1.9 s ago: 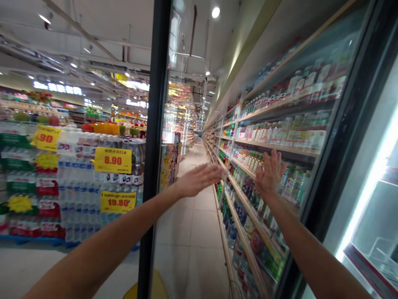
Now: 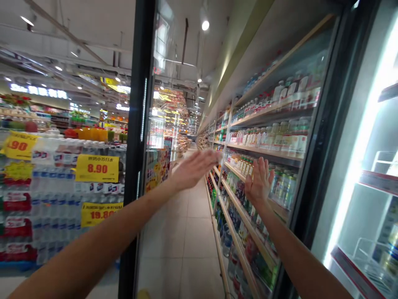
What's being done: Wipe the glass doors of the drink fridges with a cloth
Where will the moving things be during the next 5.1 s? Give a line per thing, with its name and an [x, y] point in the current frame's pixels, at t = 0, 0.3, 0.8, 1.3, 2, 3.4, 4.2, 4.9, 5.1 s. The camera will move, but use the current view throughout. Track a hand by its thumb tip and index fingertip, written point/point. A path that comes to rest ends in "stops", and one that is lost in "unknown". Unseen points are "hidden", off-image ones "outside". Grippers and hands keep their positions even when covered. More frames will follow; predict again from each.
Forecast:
small white cloth: [218, 156] [216, 155] [187, 106] [200, 83] [249, 121] [194, 138] [219, 178] [221, 117] [276, 117]
left hand: [201, 165]/[216, 158] [198, 156]/[212, 147] [184, 126]/[191, 113] [209, 118]/[220, 102] [234, 136]/[249, 127] [184, 151]/[194, 141] [198, 174]/[213, 169] [192, 153]/[193, 131] [195, 153]/[195, 131]
right hand: [248, 175]/[255, 160] [247, 175]/[254, 160] [247, 175]/[255, 160] [248, 175]/[255, 160] [249, 174]/[256, 160] [247, 175]/[254, 160] [248, 175]/[255, 161] [208, 134]/[213, 117] [262, 134]/[267, 121]

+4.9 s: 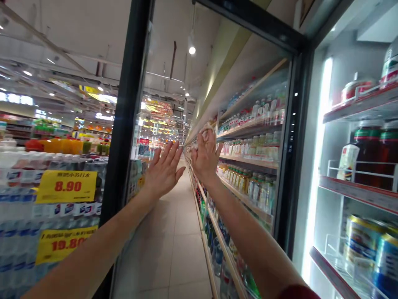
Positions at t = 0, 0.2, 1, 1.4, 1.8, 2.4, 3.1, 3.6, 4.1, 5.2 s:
small white cloth: [207, 135] [252, 135] [220, 155] [236, 169] [249, 185] [216, 201] [254, 193] [221, 174] hidden [217, 163]
left hand: [181, 167]/[182, 147] [184, 168]/[184, 148] [183, 171]/[183, 152] [182, 188]/[181, 170] [173, 208]/[172, 191] [173, 206]/[174, 189] [164, 215]/[162, 199] [162, 217]/[160, 201] stops
right hand: [196, 150]/[200, 135] [242, 149]/[245, 137] [226, 171]/[226, 158] [229, 189]/[233, 175] [234, 203]/[240, 190] [226, 216]/[223, 202] [234, 206]/[240, 193] [214, 195]/[217, 182] unknown

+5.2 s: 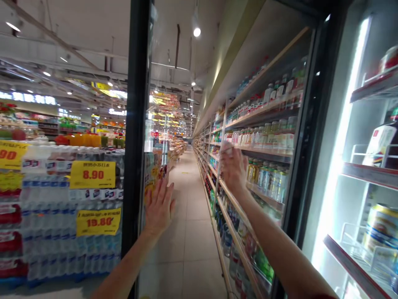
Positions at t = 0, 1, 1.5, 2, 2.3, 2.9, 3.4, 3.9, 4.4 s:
small white cloth: [226, 149] [205, 117] [272, 108] [302, 135] [224, 135] [283, 167] [269, 171] [251, 173] [222, 176]
left hand: [173, 198]/[173, 184] [159, 186]/[151, 168] [180, 153]/[173, 133] [183, 153]/[177, 132] [195, 160]/[193, 140] [195, 181]/[197, 163] unknown
right hand: [224, 166]/[221, 156] [200, 143]/[197, 129] [253, 125]/[258, 112] [282, 141]/[288, 131] [232, 149]/[228, 137] [261, 178]/[266, 165] [248, 186]/[255, 172] [239, 191]/[243, 177] [223, 193]/[222, 180]

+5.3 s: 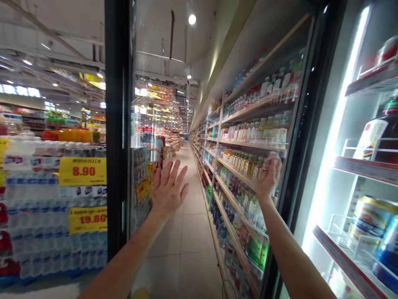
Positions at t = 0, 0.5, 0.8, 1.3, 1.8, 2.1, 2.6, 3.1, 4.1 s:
small white cloth: [273, 159] [268, 159] [224, 167] [213, 172] [209, 164] [254, 149] [252, 144] [287, 148] [232, 111]
right hand: [263, 170]/[269, 158] [250, 172]/[255, 159] [227, 183]/[224, 171] [218, 186]/[214, 174] [216, 177]/[211, 165] [241, 164]/[246, 151] [242, 159]/[246, 146] [272, 152]/[280, 142] [218, 129]/[219, 114]

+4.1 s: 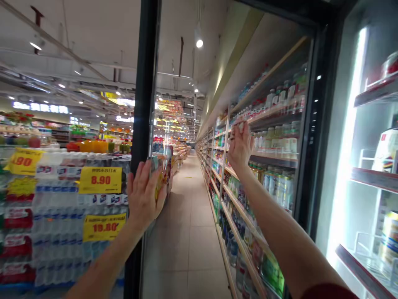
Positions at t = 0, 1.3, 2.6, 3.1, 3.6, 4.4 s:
small white cloth: [240, 125] [153, 155] [227, 121] [230, 135] [226, 160] [260, 178]
left hand: [168, 187]/[165, 170] [155, 186]/[149, 166] [199, 142]/[195, 122] [202, 152]/[199, 132] [203, 173]/[202, 153] [184, 196]/[183, 180]
right hand: [227, 142]/[228, 128] [172, 160]/[159, 154] [237, 136]/[233, 123] [240, 151]/[237, 138] [235, 175]/[232, 161] [248, 195]/[254, 182]

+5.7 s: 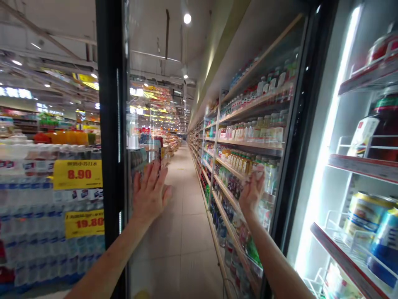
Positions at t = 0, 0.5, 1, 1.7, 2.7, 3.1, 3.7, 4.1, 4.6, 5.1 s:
small white cloth: [259, 171] [242, 162] [188, 152] [167, 225] [255, 188] [232, 188] [251, 185] [218, 183] [225, 174] [227, 171]
left hand: [168, 186]/[166, 169] [167, 186]/[166, 169] [138, 200]/[133, 182] [143, 212]/[139, 194] [177, 208]/[176, 193] unknown
right hand: [244, 185]/[248, 172] [228, 179]/[230, 166] [181, 176]/[177, 162] [178, 229]/[169, 222] [243, 202]/[246, 190] [231, 205]/[230, 193] [241, 199]/[244, 187] [217, 199]/[213, 187] [227, 190]/[225, 178] [227, 188]/[226, 176]

